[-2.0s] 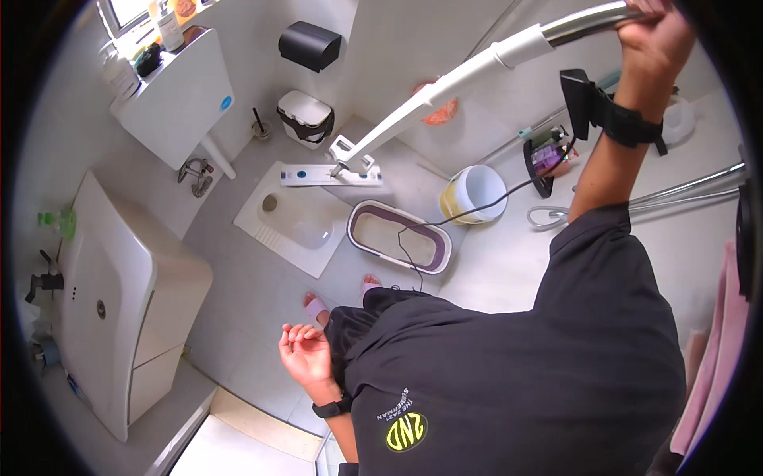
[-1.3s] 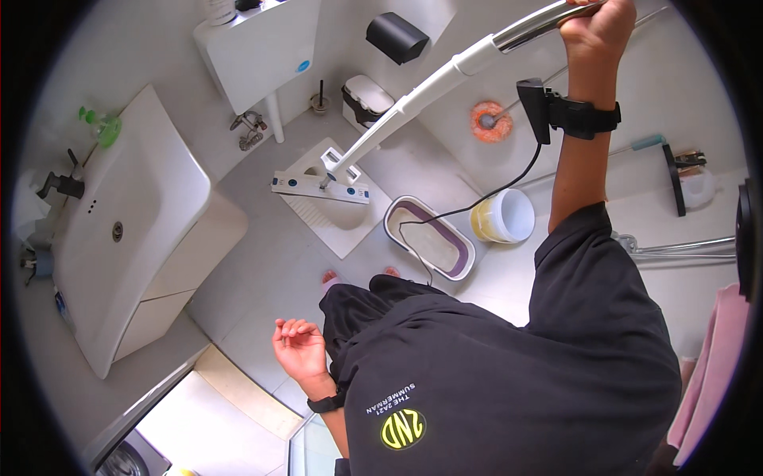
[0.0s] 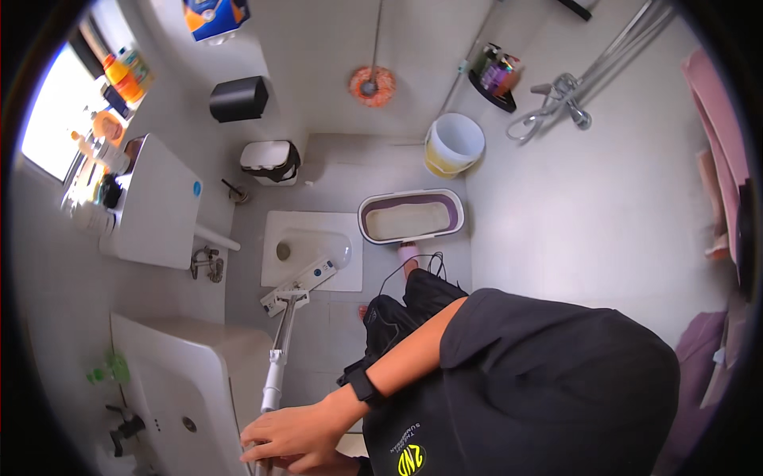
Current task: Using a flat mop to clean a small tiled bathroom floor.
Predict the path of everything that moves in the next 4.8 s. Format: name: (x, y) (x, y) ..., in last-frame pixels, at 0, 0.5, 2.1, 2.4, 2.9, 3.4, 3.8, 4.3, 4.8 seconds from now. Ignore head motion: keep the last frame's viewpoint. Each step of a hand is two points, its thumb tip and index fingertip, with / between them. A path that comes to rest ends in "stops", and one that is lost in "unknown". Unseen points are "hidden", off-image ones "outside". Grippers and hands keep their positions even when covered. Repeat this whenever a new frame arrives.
white and steel flat mop: (275, 361) (295, 357) (269, 275) (279, 248) (260, 222) (300, 148) (320, 104) hidden hidden
left hand: outside/(235, 455) (290, 461)/(331, 451) (166, 337)/(191, 342) (165, 313)/(197, 290) (137, 227)/(178, 224) (217, 110)/(239, 129) (304, 92)/(307, 96) (328, 273)/(337, 269) (309, 295)/(322, 293)
right hand: (292, 467)/(251, 456) (388, 275)/(388, 255) (635, 167)/(660, 160) (638, 167)/(662, 162) (637, 162)/(662, 160) (621, 138)/(646, 135) (371, 43)/(369, 17) unknown

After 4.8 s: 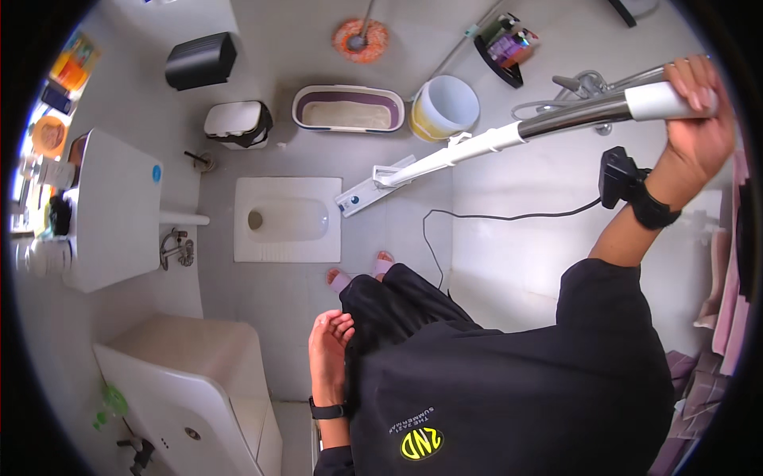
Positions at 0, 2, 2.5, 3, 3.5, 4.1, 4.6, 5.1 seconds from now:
white and steel flat mop: hidden (428, 225) (442, 208) (380, 287) (361, 310) (360, 319) (346, 336) (331, 342)
left hand: (324, 318)/(337, 312) outside outside outside outside/(278, 475) (253, 474)/(262, 469) outside outside

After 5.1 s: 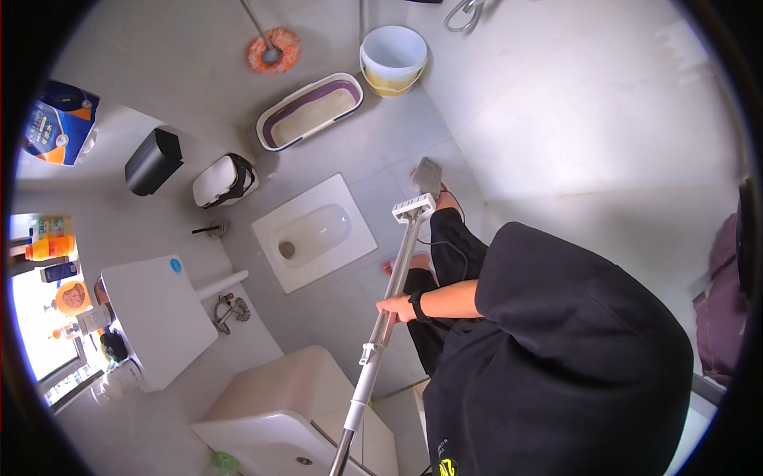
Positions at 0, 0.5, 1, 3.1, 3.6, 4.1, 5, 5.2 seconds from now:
white and steel flat mop: (372, 353) (362, 339) (347, 292) hidden hidden (595, 108) (580, 75) (584, 74)
left hand: outside outside (230, 441)/(241, 439) (414, 165)/(421, 158) (433, 163)/(436, 159) (524, 118)/(527, 106) (551, 118)/(563, 112) (553, 120)/(565, 114)
right hand: (378, 309)/(383, 307) (367, 290)/(370, 290) (357, 255)/(357, 260) unknown

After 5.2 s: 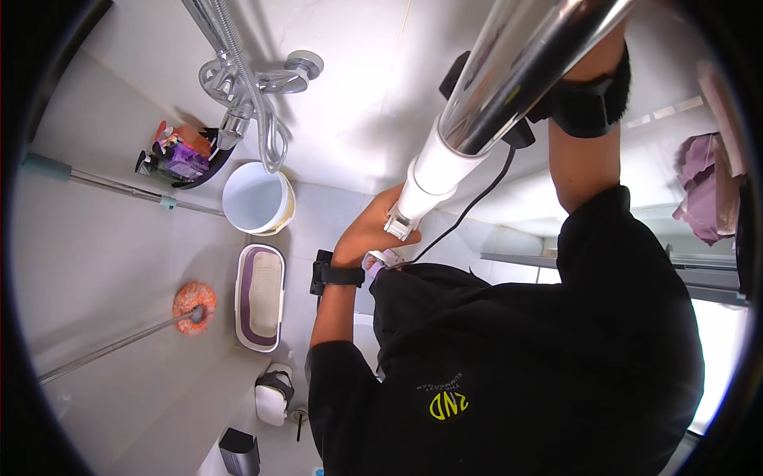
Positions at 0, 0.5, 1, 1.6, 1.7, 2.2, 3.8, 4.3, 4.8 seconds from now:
white and steel flat mop: (404, 219) (411, 217) (400, 217) (432, 224) (435, 223) (434, 230) (431, 250) (420, 262) (408, 262)
left hand: (417, 233)/(419, 211) (422, 240)/(431, 217) (424, 204)/(398, 195) (449, 205)/(433, 211) (452, 205)/(436, 211) (451, 205)/(433, 211) (443, 240)/(428, 234) (434, 256)/(421, 247) (423, 258)/(409, 246)

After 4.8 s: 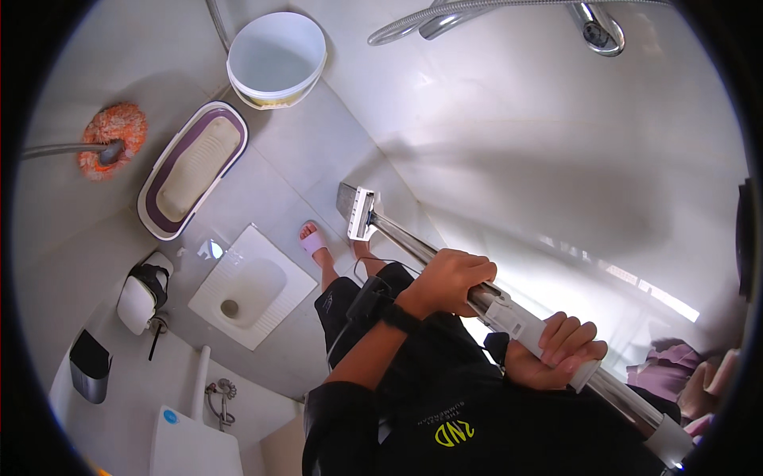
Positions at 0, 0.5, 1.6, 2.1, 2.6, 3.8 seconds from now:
white and steel flat mop: (501, 313) (497, 309) (546, 251) (535, 272) (517, 288) (498, 267)
left hand: (480, 298)/(483, 279) (479, 300)/(476, 278) (523, 247)/(516, 233) (519, 268)/(516, 241) (445, 245)/(451, 249) (440, 223)/(446, 228)
right hand: (574, 364)/(578, 357) (564, 348)/(562, 351) (625, 376)/(659, 309) (548, 307)/(551, 286) (527, 329)/(524, 301) (501, 301)/(501, 262)

